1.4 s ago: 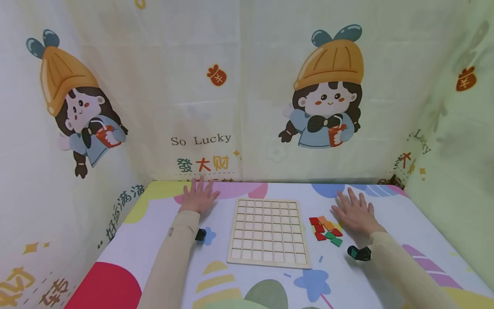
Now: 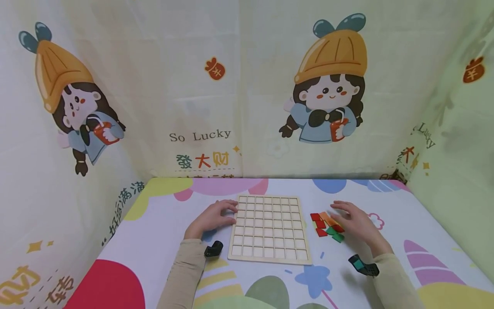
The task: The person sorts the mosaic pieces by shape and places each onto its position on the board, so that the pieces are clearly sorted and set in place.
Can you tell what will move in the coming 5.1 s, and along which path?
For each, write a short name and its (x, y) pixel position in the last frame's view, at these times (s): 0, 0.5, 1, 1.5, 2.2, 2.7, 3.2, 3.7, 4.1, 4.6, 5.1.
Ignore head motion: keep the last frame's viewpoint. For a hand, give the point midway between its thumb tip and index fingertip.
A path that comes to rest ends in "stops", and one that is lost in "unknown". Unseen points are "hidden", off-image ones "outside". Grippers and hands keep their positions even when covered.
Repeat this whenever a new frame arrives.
red square tile: (315, 217) (315, 217) (315, 217) (314, 215) (309, 214) (310, 208) (301, 205) (288, 202) (276, 204) (264, 211) (260, 214)
right hand: (331, 213) (329, 217) (318, 216) (312, 218) (309, 217) (309, 211) (301, 208) (288, 203) (276, 205) (263, 212) (259, 215)

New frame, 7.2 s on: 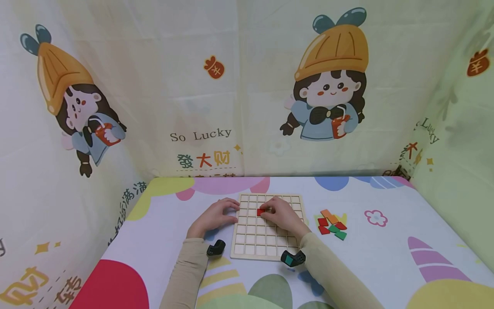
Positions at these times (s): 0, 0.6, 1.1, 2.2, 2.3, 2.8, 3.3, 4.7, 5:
right hand: (260, 214) (260, 214) (260, 214) (269, 210) (273, 210) (301, 210) (326, 213) (333, 221) (333, 221)

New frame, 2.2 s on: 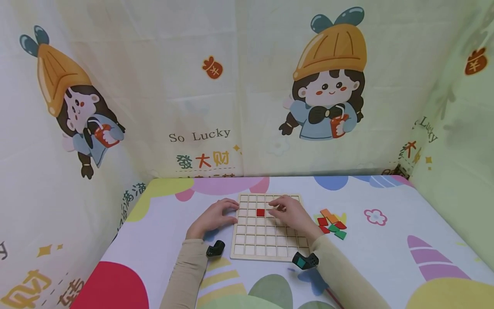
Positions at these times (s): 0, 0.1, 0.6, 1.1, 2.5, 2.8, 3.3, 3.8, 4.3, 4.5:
right hand: (269, 210) (273, 210) (301, 210) (326, 212) (333, 220) (333, 220) (337, 217) (341, 217) stops

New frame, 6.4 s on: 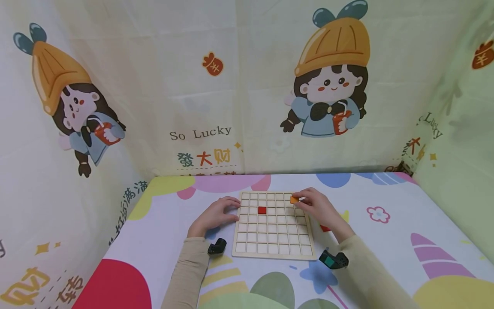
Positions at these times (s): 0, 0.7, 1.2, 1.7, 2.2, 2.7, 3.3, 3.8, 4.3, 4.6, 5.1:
orange square tile: (294, 200) (279, 204) (275, 208) (273, 210) stops
right hand: (294, 202) (278, 205) (274, 209) (272, 211) stops

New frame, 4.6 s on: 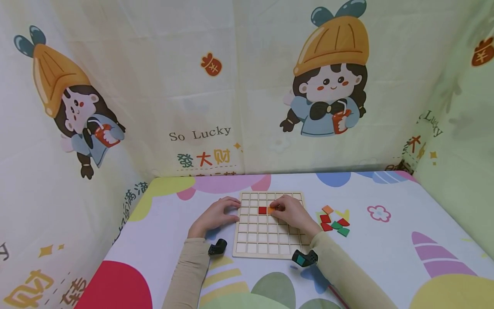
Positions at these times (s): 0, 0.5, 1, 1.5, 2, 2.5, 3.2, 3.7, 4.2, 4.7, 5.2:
right hand: (270, 211) (270, 211) (285, 205) (326, 201) (333, 208) (329, 210) (328, 210) (334, 209) stops

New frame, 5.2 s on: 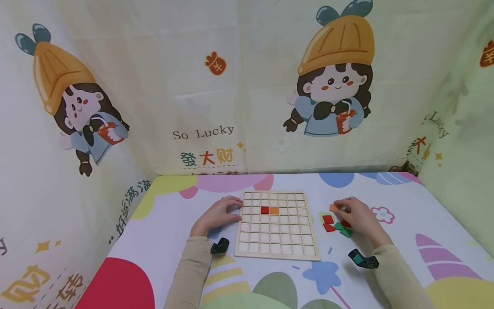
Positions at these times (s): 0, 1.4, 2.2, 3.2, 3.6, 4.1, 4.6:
salmon-orange square tile: (333, 208) (317, 201) (296, 204) (286, 208) (284, 210) stops
right hand: (335, 212) (318, 203) (298, 206) (285, 209) (284, 212) stops

